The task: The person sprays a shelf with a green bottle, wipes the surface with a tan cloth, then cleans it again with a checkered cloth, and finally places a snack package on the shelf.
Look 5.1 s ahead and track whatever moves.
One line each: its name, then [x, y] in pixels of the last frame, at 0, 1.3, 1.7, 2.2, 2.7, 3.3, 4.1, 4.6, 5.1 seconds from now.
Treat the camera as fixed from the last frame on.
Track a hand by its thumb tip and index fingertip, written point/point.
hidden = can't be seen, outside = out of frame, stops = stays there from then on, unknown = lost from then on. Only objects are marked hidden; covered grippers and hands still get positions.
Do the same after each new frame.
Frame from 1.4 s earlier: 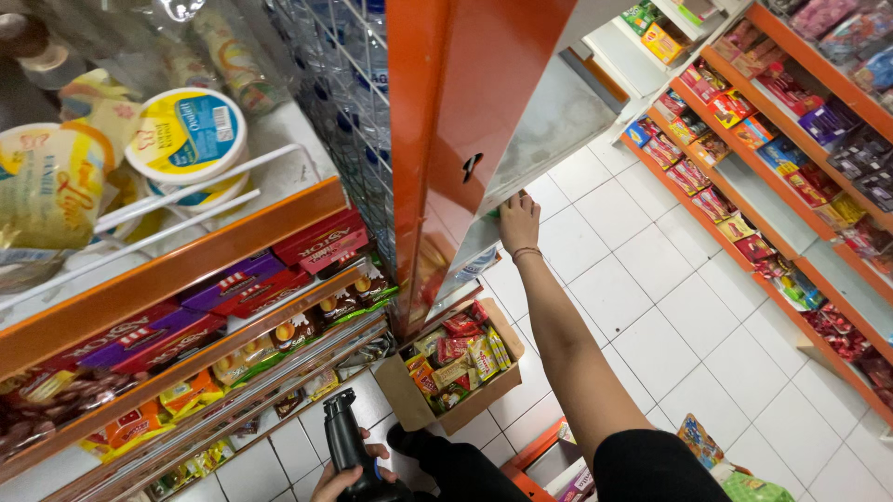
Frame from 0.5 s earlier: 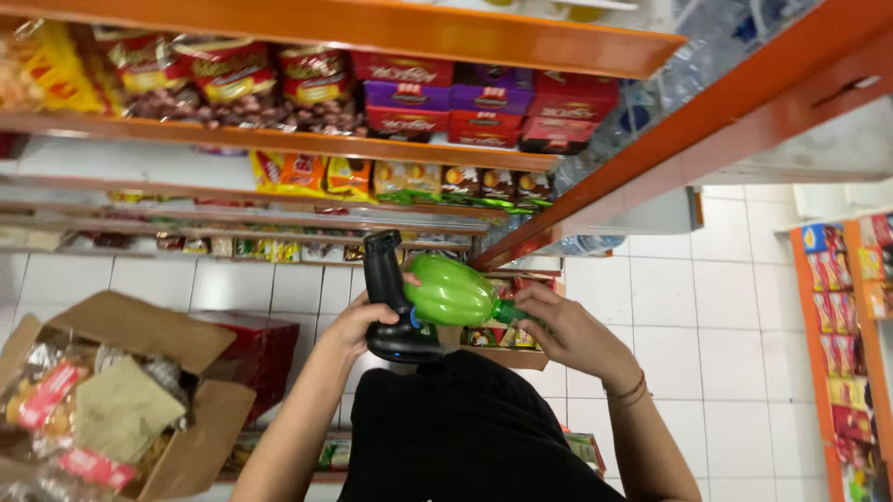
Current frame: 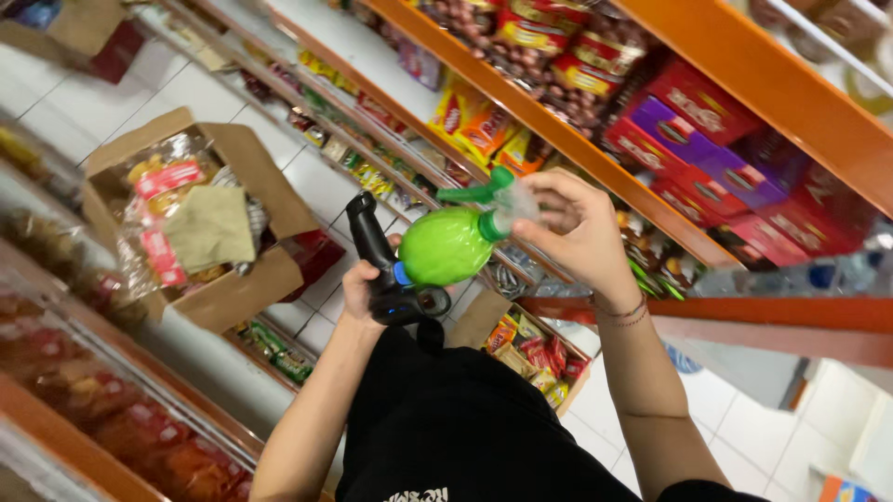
green spray bottle: [455, 243] [248, 189] [234, 188] [197, 200] [49, 321] outside hidden hidden outside
black barcode scanner: [386, 271] [196, 215] [239, 223] [185, 248] stops
left hand: [375, 272]/[401, 243] [212, 222]/[191, 215] [237, 243]/[218, 219] [186, 199]/[125, 190] outside outside unknown
right hand: [513, 225]/[517, 185] [240, 176]/[241, 171] [227, 180]/[227, 174] [190, 205]/[180, 194] [99, 310]/[37, 303] outside unknown

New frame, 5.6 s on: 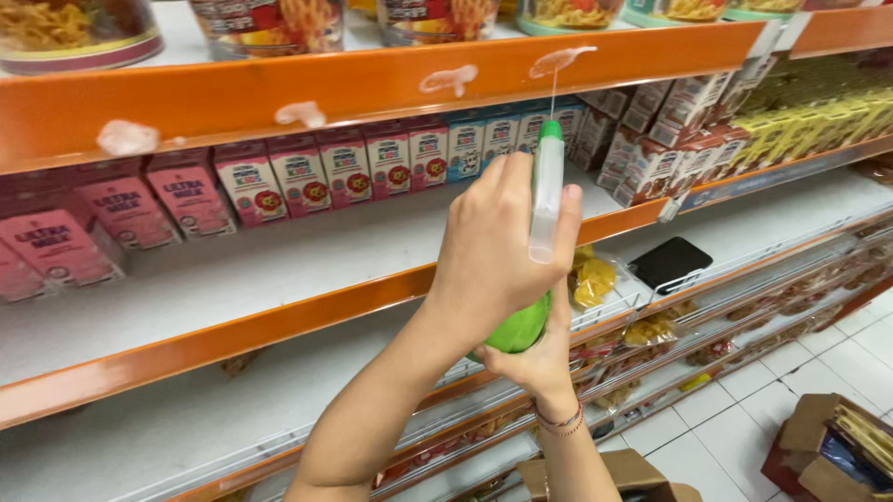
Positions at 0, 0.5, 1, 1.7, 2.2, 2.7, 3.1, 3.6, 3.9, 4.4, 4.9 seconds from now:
green spray bottle: [523, 307] [623, 292] [374, 381] outside outside [354, 475] [487, 423] [589, 383] [617, 390] [609, 436] [553, 458]
left hand: [578, 193]/[539, 192] [709, 203]/[667, 180] [383, 285]/[341, 267] outside [121, 480]/[94, 469] [347, 403]/[328, 385] [506, 351]/[484, 331] [626, 311]/[603, 296] [669, 326]/[642, 305] [644, 377]/[621, 364] [573, 397]/[551, 382]
right hand: [477, 347]/[523, 251] [565, 327]/[615, 255] [354, 443]/[364, 327] outside outside/[203, 490] outside/[381, 425] [465, 460]/[498, 386] [556, 413]/[592, 348] [580, 417]/[619, 359] [581, 464]/[610, 413] [533, 492]/[554, 428]

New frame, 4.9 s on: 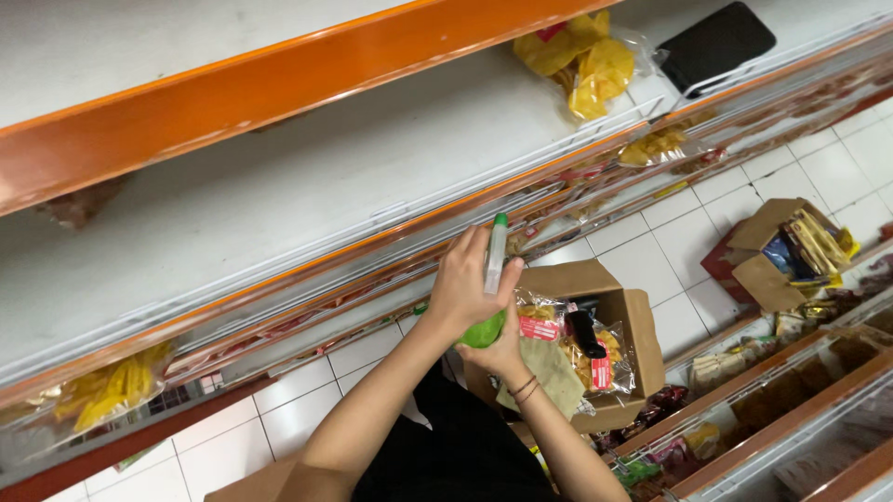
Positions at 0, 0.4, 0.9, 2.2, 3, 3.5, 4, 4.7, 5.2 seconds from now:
green spray bottle: [484, 319] [357, 373] [113, 494] [371, 453] [668, 371] [647, 370] [649, 364] [618, 413] outside
tan cloth: [550, 376] [550, 376] [550, 376] [550, 376] [523, 403] [648, 436] [685, 421] [563, 296] outside
left hand: [519, 262]/[496, 241] [368, 320]/[342, 291] [102, 432]/[69, 411] [393, 426]/[381, 376] [619, 376]/[643, 377] [598, 371]/[619, 377] [601, 382]/[627, 367] [532, 291]/[575, 283] outside
right hand: [458, 345]/[495, 280] [366, 387]/[388, 320] [227, 468]/[206, 388] [358, 420]/[413, 383] [552, 401]/[567, 403] [668, 451]/[661, 458] [696, 436]/[702, 444] [660, 404]/[681, 344] [289, 247]/[307, 113]

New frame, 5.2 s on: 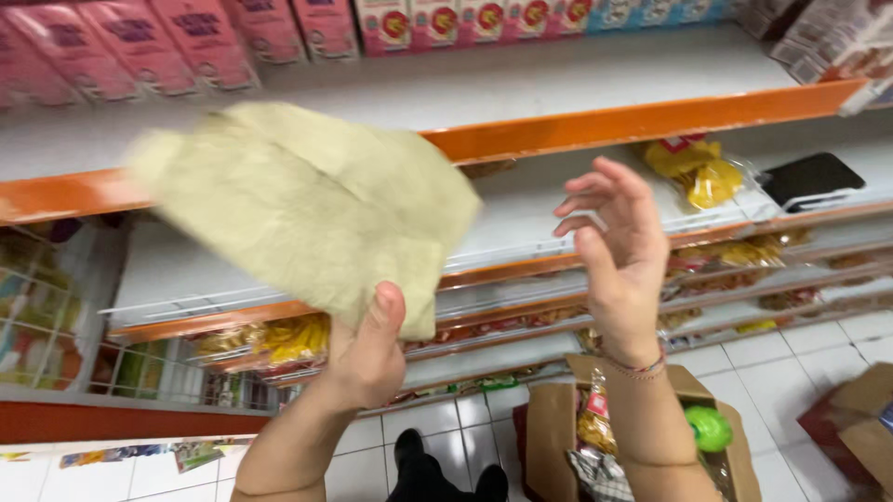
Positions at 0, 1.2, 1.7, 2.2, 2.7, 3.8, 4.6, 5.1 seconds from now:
tan cloth: [318, 206] outside outside outside outside outside outside outside
left hand: [388, 281]/[399, 222] [343, 46]/outside outside outside outside [201, 44]/outside [242, 1]/outside outside
right hand: [574, 229]/[598, 168] outside outside outside outside outside outside outside

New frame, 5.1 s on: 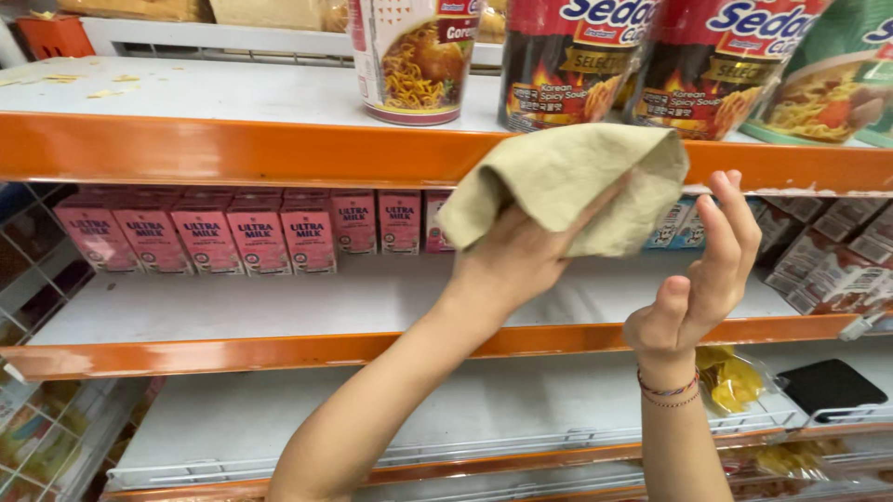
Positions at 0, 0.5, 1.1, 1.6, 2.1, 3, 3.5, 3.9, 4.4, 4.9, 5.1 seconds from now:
tan cloth: [569, 184] [400, 209] [741, 209] [667, 191] [827, 200] [830, 194] [813, 172] outside [647, 214] [765, 229] [605, 207]
left hand: [573, 239]/[627, 174] [425, 259]/[420, 173] [719, 256]/[745, 224] [663, 246]/[745, 169] [811, 252]/[833, 225] [828, 247]/[858, 219] [816, 238]/outside outside [665, 260]/[690, 210] [754, 285]/[779, 233] [601, 265]/[627, 198]
right hand: [681, 277]/[702, 195] [783, 275]/[816, 213] [854, 295]/[883, 232] outside outside outside outside outside outside outside outside

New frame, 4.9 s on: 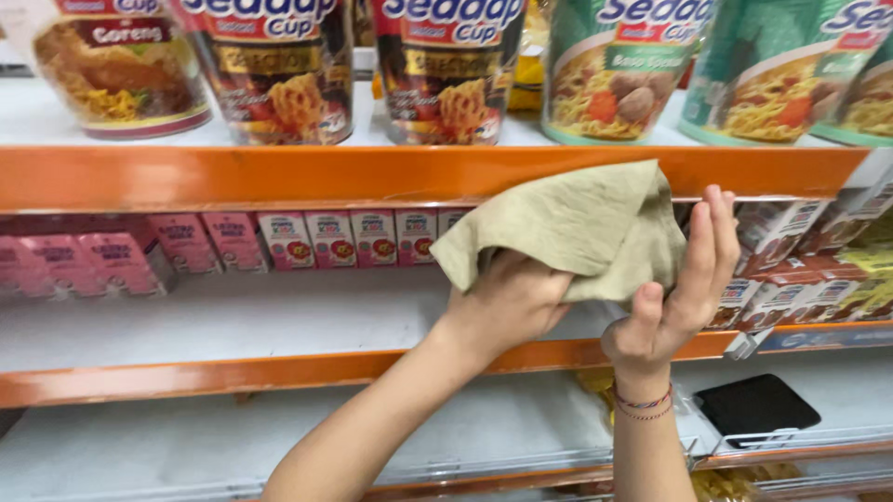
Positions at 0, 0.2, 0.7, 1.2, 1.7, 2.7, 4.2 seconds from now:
tan cloth: [572, 230] [375, 207] [383, 161] outside outside outside outside
left hand: [564, 291]/[582, 235] [387, 269]/[386, 198] [399, 229]/[405, 155] [23, 215]/outside [32, 160]/outside outside outside
right hand: [650, 281]/[701, 200] [618, 282]/[668, 193] [408, 275]/[464, 168] [246, 210]/[262, 126] [243, 198]/[231, 138] [281, 213]/[265, 158] outside

